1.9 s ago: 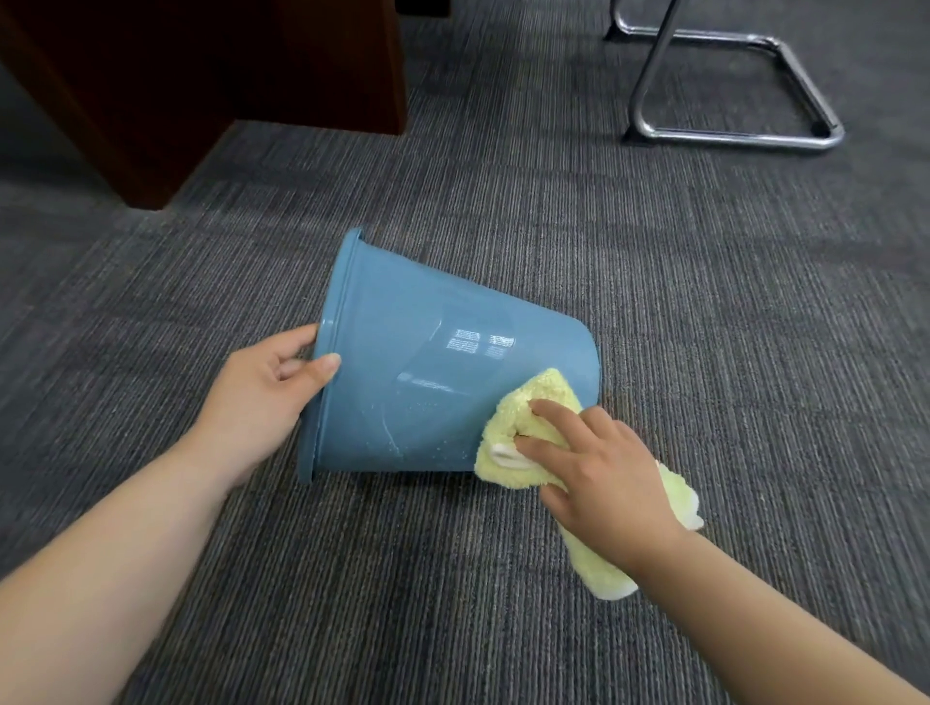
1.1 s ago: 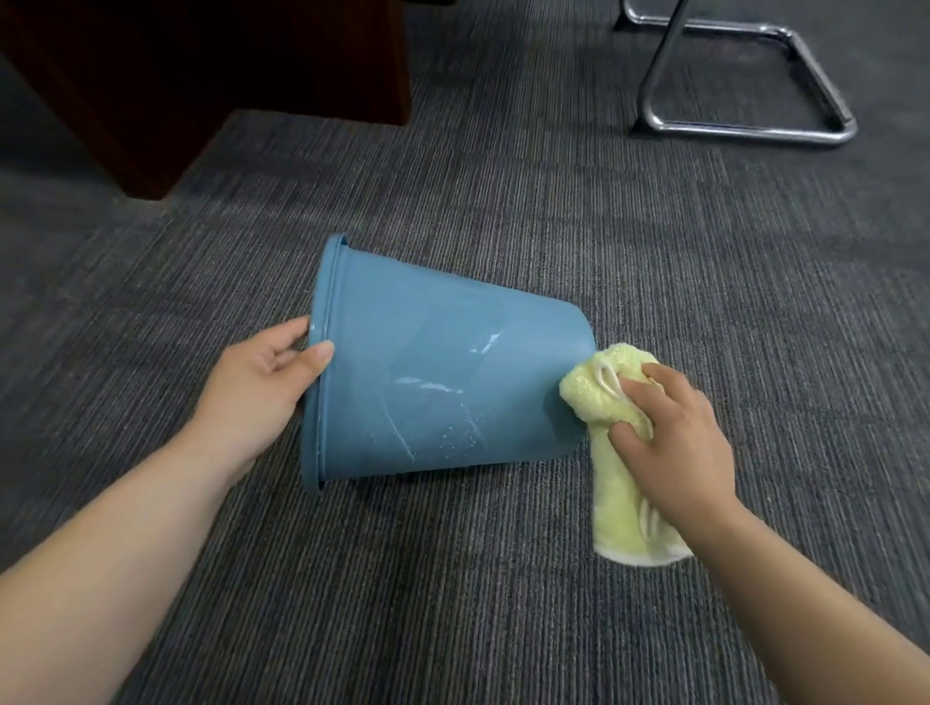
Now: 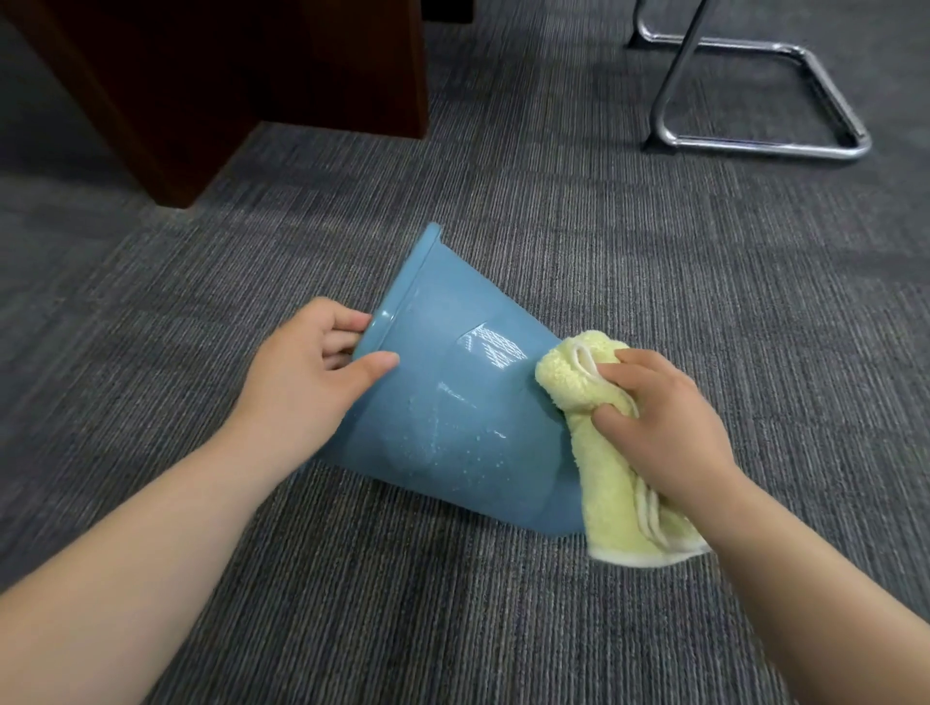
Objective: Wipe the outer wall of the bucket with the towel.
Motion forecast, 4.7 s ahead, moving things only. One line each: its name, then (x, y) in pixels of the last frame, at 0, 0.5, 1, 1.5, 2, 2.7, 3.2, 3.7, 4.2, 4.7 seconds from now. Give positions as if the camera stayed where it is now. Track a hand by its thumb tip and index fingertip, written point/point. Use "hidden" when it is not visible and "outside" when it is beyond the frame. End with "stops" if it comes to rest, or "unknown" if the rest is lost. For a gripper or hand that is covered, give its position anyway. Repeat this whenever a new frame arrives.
blue plastic bucket: (462, 400) (488, 399) (482, 397) (474, 390) (462, 393) (456, 391) (453, 384) (449, 385) (464, 380) (463, 376)
pale yellow towel: (615, 443) (539, 382) (553, 409) (556, 428) (617, 429) (600, 463) (598, 484) (626, 492) (628, 470) (630, 468)
left hand: (397, 349)/(381, 327) (410, 351)/(427, 264) (422, 347)/(435, 264) (402, 352)/(415, 279) (393, 349)/(390, 265) (373, 349)/(372, 277) (362, 343)/(354, 275) (351, 336)/(340, 275) (401, 386)/(365, 270) (366, 377)/(358, 350)
right hand: (594, 398)/(589, 357) (503, 359)/(475, 313) (515, 413)/(477, 378) (515, 438)/(479, 396) (574, 402)/(547, 364) (568, 477)/(535, 436) (564, 502)/(537, 460) (592, 505)/(570, 459) (614, 439)/(610, 398) (619, 434)/(615, 390)

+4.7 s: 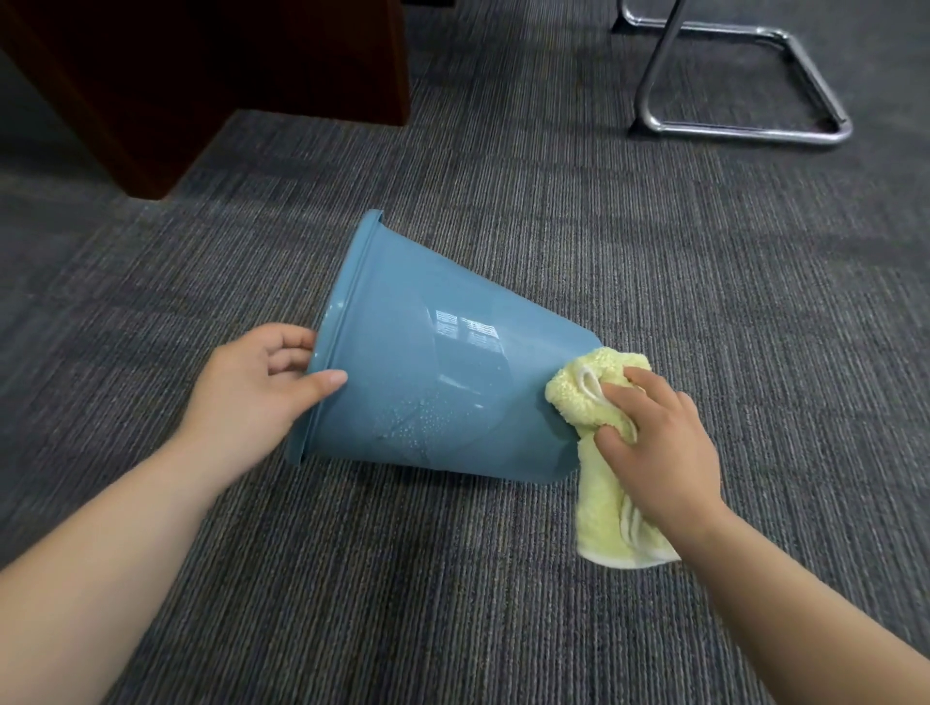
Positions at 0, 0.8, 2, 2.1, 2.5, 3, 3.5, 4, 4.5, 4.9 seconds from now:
pale yellow towel: (613, 455) (631, 383) (505, 393) (501, 395) (503, 431) (517, 452) (552, 462) (556, 471) (560, 480) (580, 413)
left hand: (342, 369)/(332, 341) (359, 366)/(362, 267) (383, 365)/(384, 269) (382, 364)/(385, 272) (375, 358)/(376, 272) (362, 357)/(363, 273) (350, 352)/(338, 259) (341, 350)/(331, 265) (326, 348)/(318, 271) (361, 363)/(351, 265)
right hand: (603, 421)/(599, 378) (622, 347)/(626, 298) (460, 433)/(450, 369) (461, 439)/(445, 374) (482, 447)/(449, 403) (496, 473)/(464, 430) (526, 475)/(502, 425) (539, 494)/(522, 441) (539, 469)/(521, 423) (556, 351)/(554, 317)

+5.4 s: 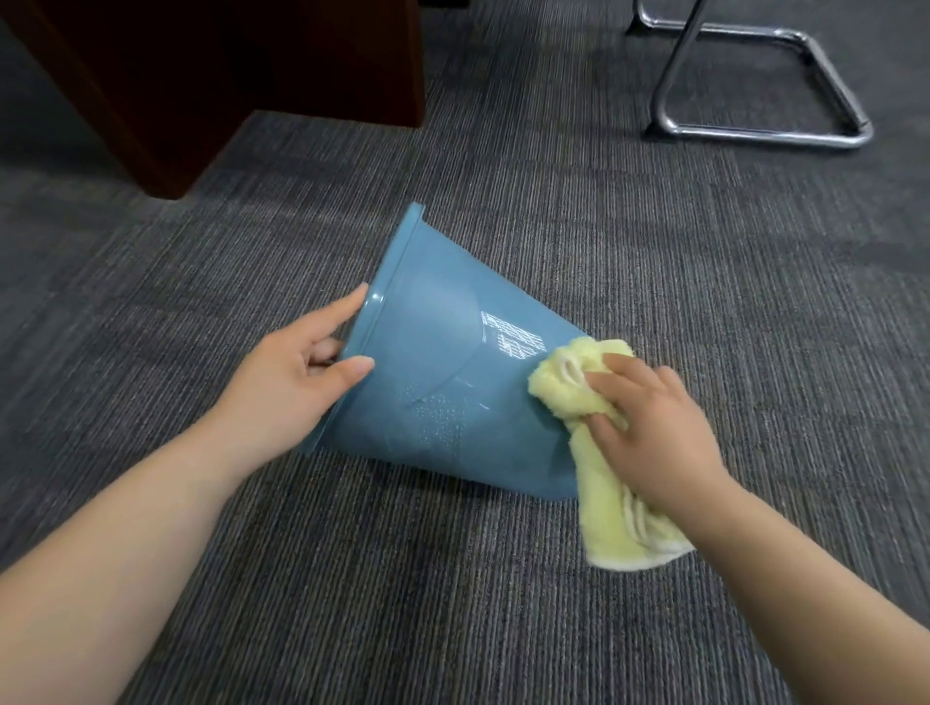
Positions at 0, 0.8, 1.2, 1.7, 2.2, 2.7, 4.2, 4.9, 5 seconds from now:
blue plastic bucket: (461, 371) (452, 369) (454, 376) (453, 366) (438, 415) (458, 411) (446, 405) (431, 399) (431, 399)
pale yellow towel: (607, 451) (578, 489) (592, 477) (607, 465) (625, 457) (632, 410) (560, 413) (592, 457) (583, 471)
left hand: (371, 353)/(369, 267) (350, 355)/(347, 287) (365, 344)/(336, 311) (365, 388)/(338, 287) (366, 343)/(338, 323) (384, 362)/(388, 289) (370, 348)/(377, 278) (343, 348)/(352, 280) (344, 345)/(346, 273)
right hand: (592, 408)/(581, 369) (557, 515)/(534, 466) (580, 429)/(577, 383) (597, 418)/(596, 382) (607, 410)/(604, 368) (623, 370)/(604, 317) (526, 396)/(484, 348) (558, 443)/(519, 395) (554, 474)/(508, 429)

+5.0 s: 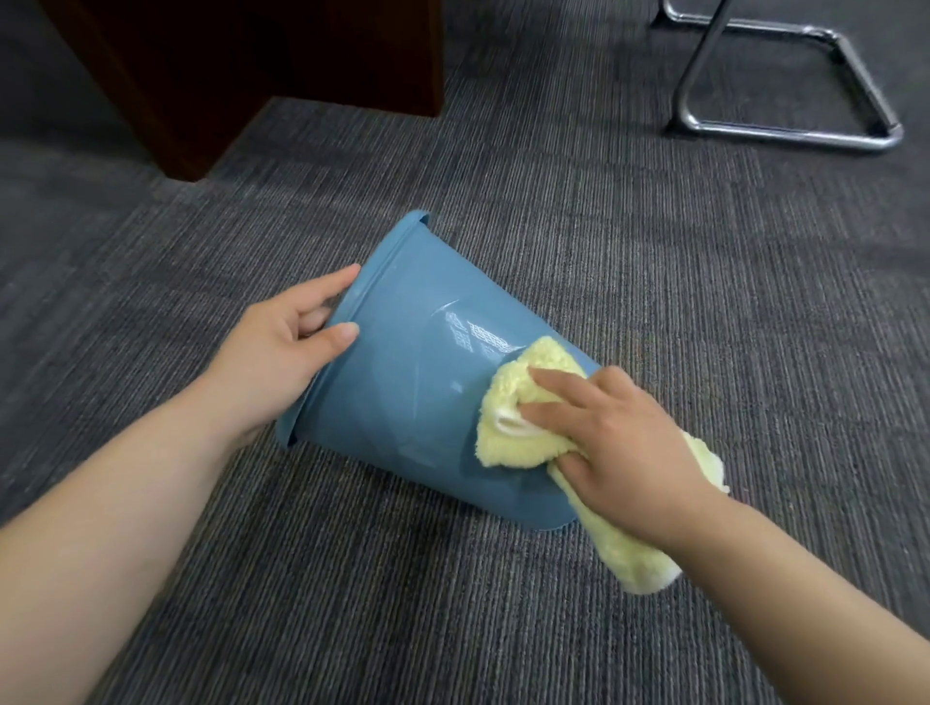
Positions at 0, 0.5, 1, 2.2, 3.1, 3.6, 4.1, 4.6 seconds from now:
blue plastic bucket: (440, 382) (448, 381) (444, 383) (483, 366) (467, 375) (468, 368) (468, 359) (469, 360)
pale yellow towel: (590, 461) (626, 481) (630, 490) (662, 475) (590, 374) (531, 366) (511, 407) (513, 398)
left hand: (356, 325)/(361, 252) (357, 318)/(360, 247) (350, 313)/(344, 247) (398, 374)/(411, 266) (402, 361)/(422, 300) (391, 333)/(408, 292) (388, 317)/(401, 280) (387, 316)/(396, 280)
right hand: (560, 462)/(516, 416) (596, 492)/(558, 437) (598, 492)/(560, 442) (644, 430)/(635, 383) (576, 344)/(555, 291) (491, 366)/(446, 317) (475, 446)/(430, 398) (472, 430)/(435, 379)

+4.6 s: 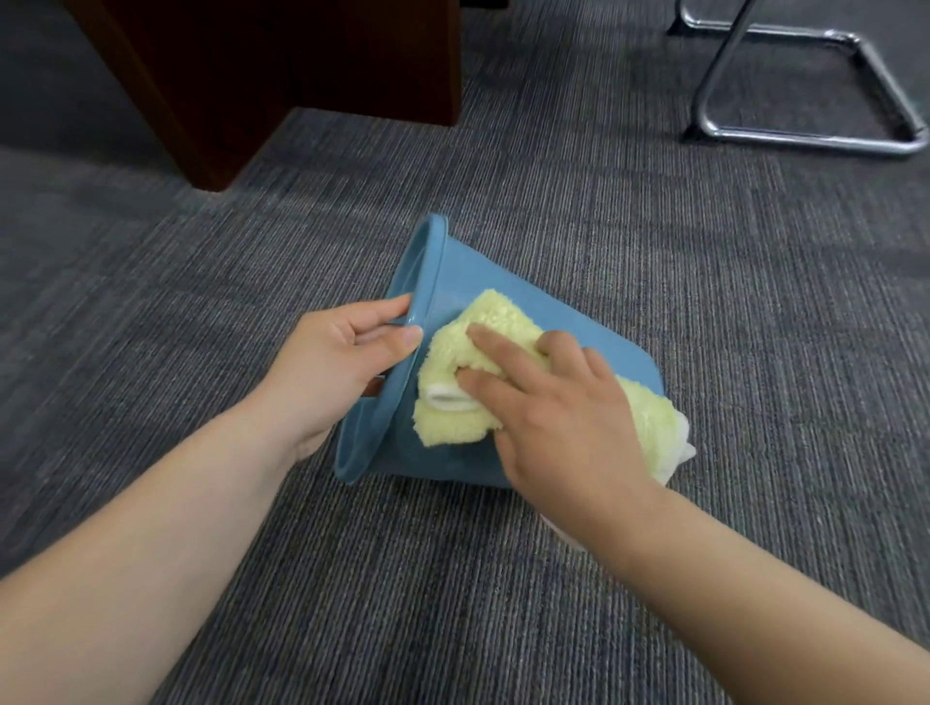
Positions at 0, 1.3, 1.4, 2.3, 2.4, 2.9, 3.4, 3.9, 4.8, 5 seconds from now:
blue plastic bucket: (497, 369) (500, 365) (498, 368) (494, 382) (494, 383) (482, 396) (485, 391) (491, 387) stops
pale yellow towel: (541, 407) (528, 423) (544, 434) (625, 446) (627, 448) (637, 436) (546, 370) (512, 449) (507, 454) (531, 454)
left hand: (416, 325)/(426, 290) (413, 330)/(427, 290) (411, 331)/(425, 295) (402, 415)/(414, 270) (399, 420)/(413, 271) (399, 335)/(423, 322) (415, 321)/(446, 300) (406, 321)/(433, 302) (426, 311)/(455, 309) (416, 304)/(427, 294)
right hand: (499, 438)/(463, 388) (496, 401)/(498, 357) (517, 424)/(517, 376) (618, 407)/(631, 365) (621, 406)/(634, 368) (616, 394)/(620, 351) (497, 353)/(472, 307) (472, 478)/(450, 429) (469, 492)/(433, 454) (500, 481)/(477, 429)

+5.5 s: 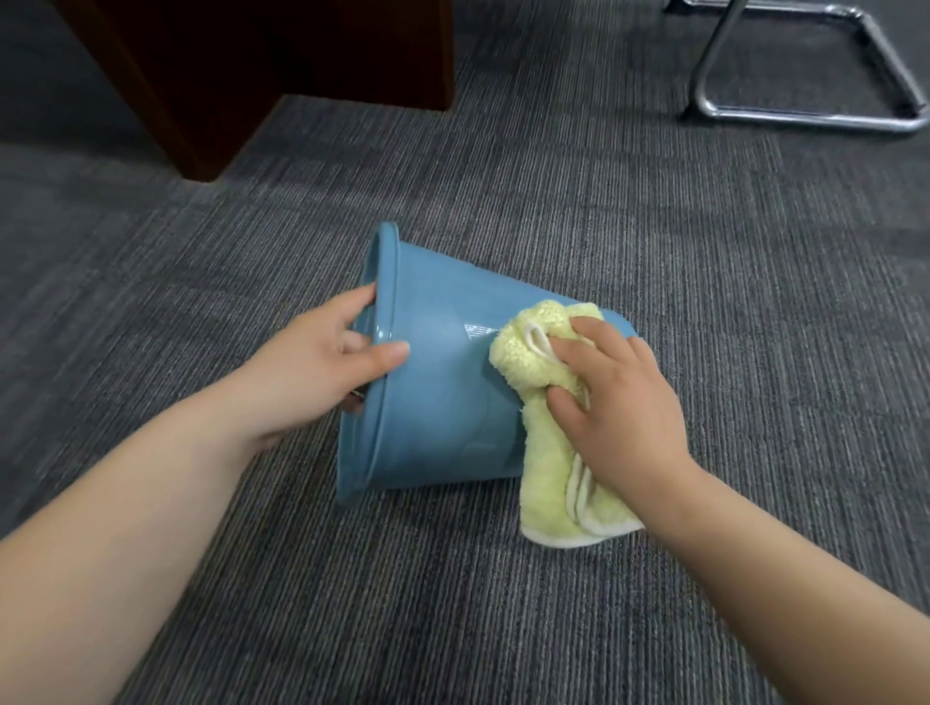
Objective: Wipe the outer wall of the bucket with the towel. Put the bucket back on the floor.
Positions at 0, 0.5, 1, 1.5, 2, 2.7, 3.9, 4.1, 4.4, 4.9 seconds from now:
blue plastic bucket: (474, 366) (451, 375) (451, 382) (494, 382) (496, 386) (496, 389) (413, 209) (439, 280) (492, 286) (494, 315)
pale yellow towel: (562, 419) (559, 413) (530, 395) (530, 422) (524, 441) (569, 418) (524, 406) (593, 397) (693, 398) (742, 385)
left hand: (410, 345)/(421, 277) (408, 282)/(436, 286) (387, 279)/(414, 282) (396, 301)/(418, 300) (391, 310)/(410, 305) (402, 315)/(419, 303) (430, 232)/(453, 191) (468, 262)/(495, 228) (538, 297)/(569, 280) (548, 439)/(577, 408)
right hand: (547, 379)/(546, 328) (539, 378)/(533, 329) (499, 412)/(473, 362) (496, 444)/(467, 410) (492, 454)/(469, 418) (554, 378)/(559, 329) (511, 342)/(507, 315) (592, 337)/(587, 318) (703, 337)/(701, 323) (752, 330)/(752, 322)

